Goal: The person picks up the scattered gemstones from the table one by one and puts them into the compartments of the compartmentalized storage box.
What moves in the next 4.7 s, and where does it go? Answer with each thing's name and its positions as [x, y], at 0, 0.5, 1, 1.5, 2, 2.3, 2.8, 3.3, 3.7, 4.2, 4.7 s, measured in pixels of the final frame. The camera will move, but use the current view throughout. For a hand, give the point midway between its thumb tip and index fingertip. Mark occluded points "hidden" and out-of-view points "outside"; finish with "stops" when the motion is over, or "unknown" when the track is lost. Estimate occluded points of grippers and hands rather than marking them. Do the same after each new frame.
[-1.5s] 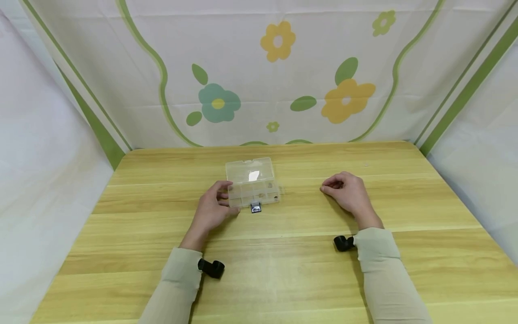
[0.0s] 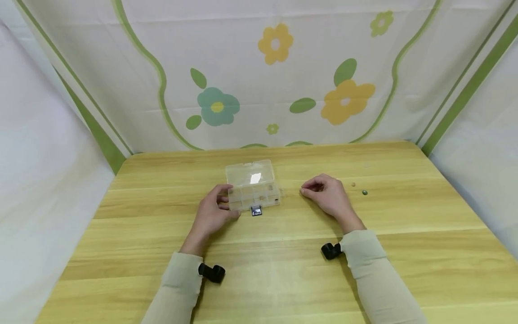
pale yellow gemstone: [301, 191] [299, 191] [295, 192] [288, 190] [279, 188] [274, 187] [268, 186] [261, 187] stops
right hand: [303, 189] [300, 190] [297, 190] [289, 189] [280, 188] [276, 186] [269, 186] [262, 187] stops

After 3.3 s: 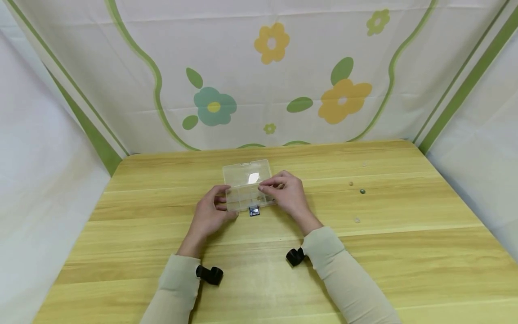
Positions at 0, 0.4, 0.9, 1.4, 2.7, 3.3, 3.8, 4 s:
right hand: [260, 187] [259, 188] [258, 189] [259, 190] [269, 185] [298, 179] [337, 176] unknown

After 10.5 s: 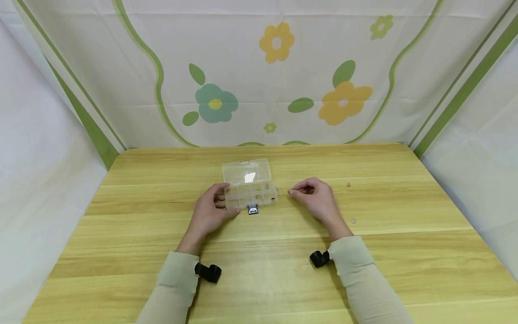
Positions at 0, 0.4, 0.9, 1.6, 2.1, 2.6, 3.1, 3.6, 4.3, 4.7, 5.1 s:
green gemstone: [289, 192] [286, 193] [280, 194] [275, 194] [268, 195] [261, 194] [251, 198] [247, 199] stops
right hand: [293, 192] [288, 194] [282, 196] [277, 195] [271, 195] [263, 195] [252, 198] [248, 200] stops

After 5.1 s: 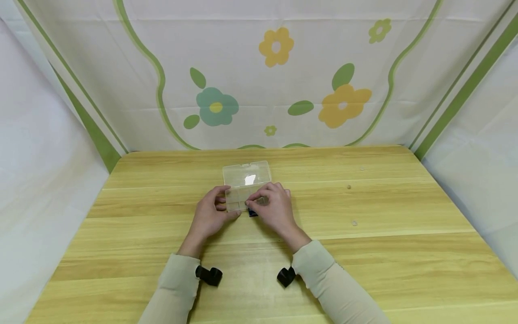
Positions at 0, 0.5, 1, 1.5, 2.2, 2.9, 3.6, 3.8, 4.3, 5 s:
right hand: [247, 203] [254, 199] [272, 192] [278, 193] [304, 184] [329, 181] [343, 181] [346, 182] [347, 185] [349, 185]

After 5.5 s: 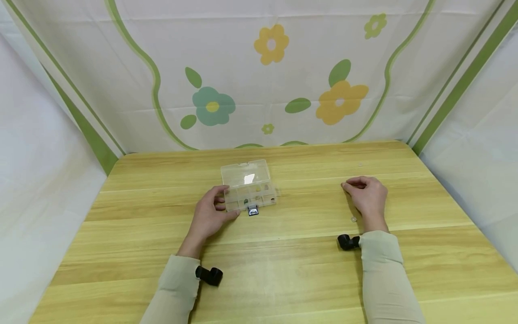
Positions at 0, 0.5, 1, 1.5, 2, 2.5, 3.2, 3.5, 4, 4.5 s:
light brown gemstone: [342, 184] [343, 184] [341, 186] [341, 186] [340, 185] [326, 181] [304, 180] [294, 181] [286, 183] [283, 185]
right hand: [348, 183] [348, 184] [347, 185] [346, 186] [345, 185] [331, 181] [308, 180] [299, 181] [290, 184] [286, 186]

